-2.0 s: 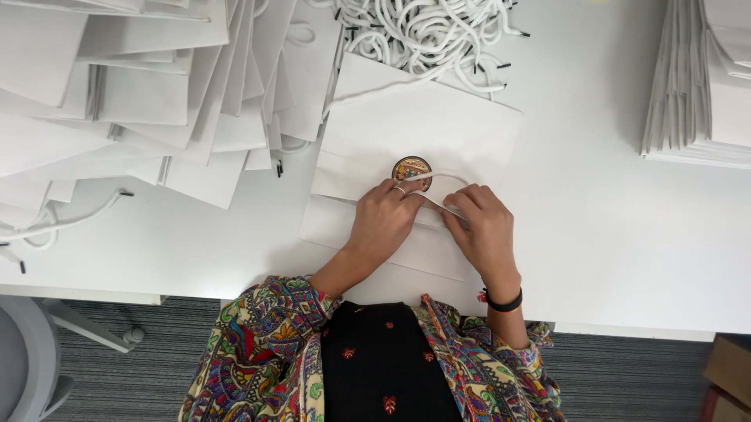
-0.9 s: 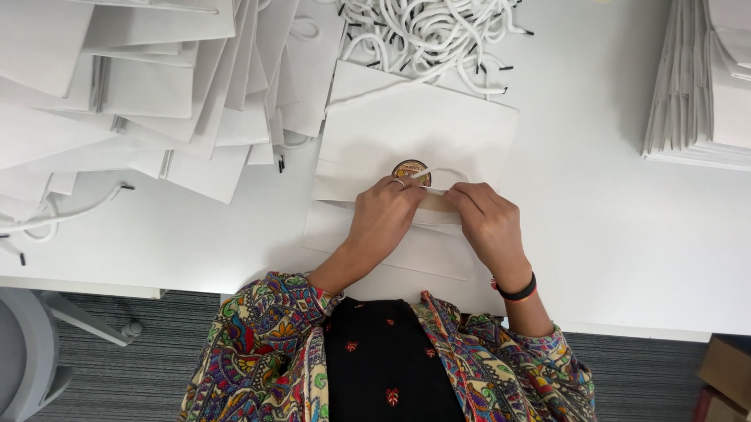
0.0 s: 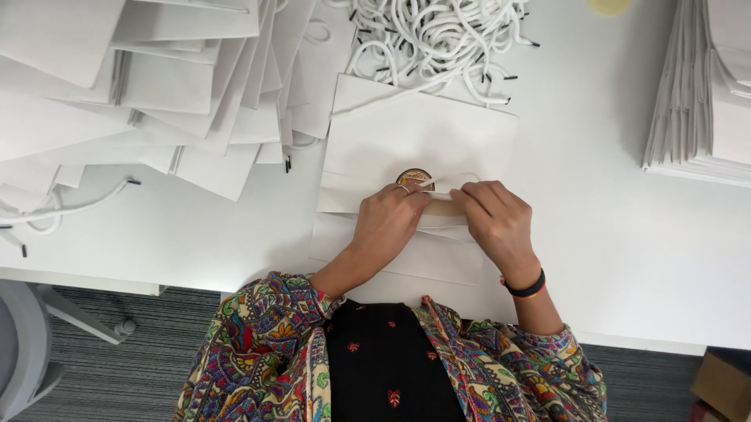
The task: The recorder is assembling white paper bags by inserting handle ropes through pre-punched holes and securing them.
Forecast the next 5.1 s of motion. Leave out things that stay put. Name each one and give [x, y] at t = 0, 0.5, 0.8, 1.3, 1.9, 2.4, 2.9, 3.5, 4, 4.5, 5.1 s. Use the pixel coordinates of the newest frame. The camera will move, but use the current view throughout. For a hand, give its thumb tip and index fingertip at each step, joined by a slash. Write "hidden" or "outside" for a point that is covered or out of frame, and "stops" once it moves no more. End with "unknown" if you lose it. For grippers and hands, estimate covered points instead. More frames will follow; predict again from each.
white paper bag with round logo: [417, 162] [402, 163] [405, 174] [405, 168] [433, 206] [408, 207] [418, 188] [413, 191] stops
white handle rope with black tips: [452, 176] [414, 167] [419, 167] [428, 167] [383, 137] [399, 117] [412, 100] [401, 106] stops
white handle rope with black tips: [401, 93] [401, 93] [420, 87] [405, 62] [646, 73] [426, 145] [449, 96] [432, 131] [422, 145] [425, 146] [431, 151]
left hand: [421, 204]/[424, 200] [416, 226]/[424, 199] [416, 226]/[432, 203] [435, 208]/[438, 198] [382, 168]/[385, 147] [373, 182]/[398, 143] [408, 150]/[409, 119] [401, 140]/[408, 127] [399, 141]/[405, 134] stops
right hand: [470, 199]/[457, 191] [418, 153]/[405, 123] [354, 130]/[339, 92] [395, 81]/[374, 60] [737, 65]/outside [433, 152]/[430, 137] [424, 165]/[423, 160] [422, 177]/[423, 171] [427, 175]/[439, 161] [440, 175]/[441, 164] [448, 172]/[452, 165]

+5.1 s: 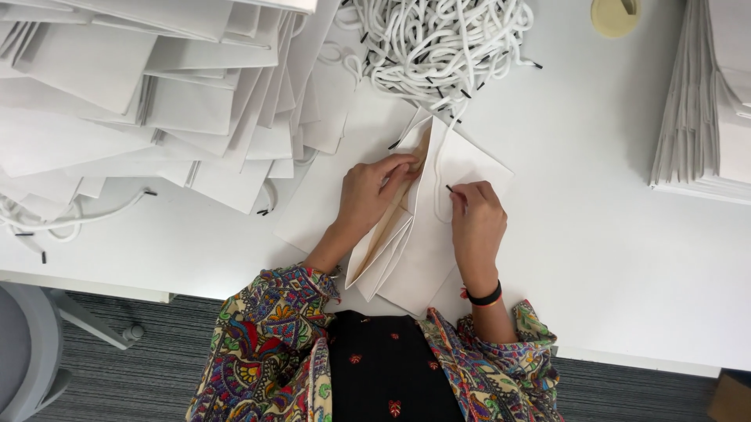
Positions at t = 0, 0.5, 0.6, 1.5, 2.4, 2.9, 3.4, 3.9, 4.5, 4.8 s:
white paper bag with round logo: [413, 213] [416, 214] [416, 213] [422, 211] [408, 215] [399, 213] [392, 205] [398, 210] [397, 210] [392, 207]
white handle rope with black tips: [438, 173] [441, 160] [441, 154] [463, 183] [414, 183] [408, 187] [410, 189] [415, 194] [402, 204] [404, 226]
left hand: [406, 165]/[412, 160] [418, 175]/[420, 162] [419, 178]/[419, 165] [414, 177]/[400, 163] [367, 215]/[375, 219] [352, 218]/[356, 224] [350, 245]/[353, 236] [350, 260]/[355, 249] [353, 262]/[355, 251] [357, 262]/[359, 250]
right hand: [454, 194]/[457, 188] [435, 187]/[433, 179] [436, 187]/[433, 179] [498, 204]/[497, 191] [409, 233]/[408, 216] [393, 223]/[384, 213] [386, 230]/[382, 230] [405, 269]/[384, 244] [379, 258]/[373, 252] [383, 260]/[375, 255]

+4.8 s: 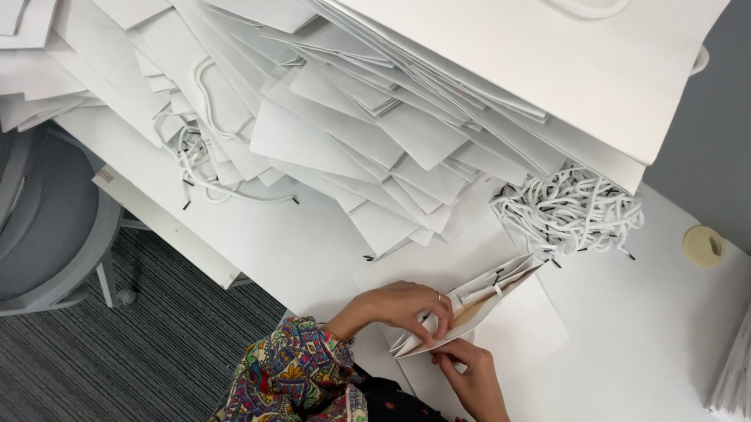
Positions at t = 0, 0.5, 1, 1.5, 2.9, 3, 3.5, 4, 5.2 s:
white paper bag with round logo: [479, 319] [478, 319] [480, 322] [482, 325] [486, 326] [486, 325] [513, 319] [507, 321] [495, 321]
white handle rope with black tips: hidden hidden hidden hidden hidden hidden [498, 277] [482, 289] [475, 288]
white handle rope with black tips: [472, 338] [474, 333] [470, 340] [474, 342] [469, 341] [469, 340] [482, 327] [493, 314] [510, 310]
left hand: [427, 348]/[432, 338] [428, 349]/[427, 342] [427, 350]/[429, 343] [432, 354]/[434, 344] [418, 360]/[433, 342] [420, 361]/[431, 343] [450, 329]/[443, 319] [457, 312]/[463, 312] [461, 341]/[468, 332]
right hand: [440, 356]/[434, 348] [446, 354]/[442, 349] [439, 364]/[436, 358] [446, 359]/[446, 355] [434, 355]/[434, 350] [432, 357]/[431, 352] [441, 342]/[445, 335] [465, 329]/[467, 325] [626, 411]/[599, 408]

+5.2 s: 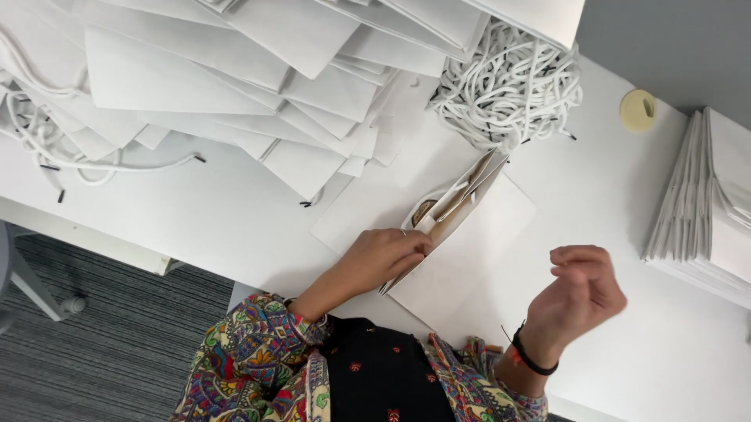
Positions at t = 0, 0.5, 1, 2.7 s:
white paper bag with round logo: [452, 229] [446, 213] [450, 213] hidden
left hand: [424, 259]/[428, 248] [432, 270]/[439, 254] [429, 261]/[447, 254] [420, 250]/[421, 242]

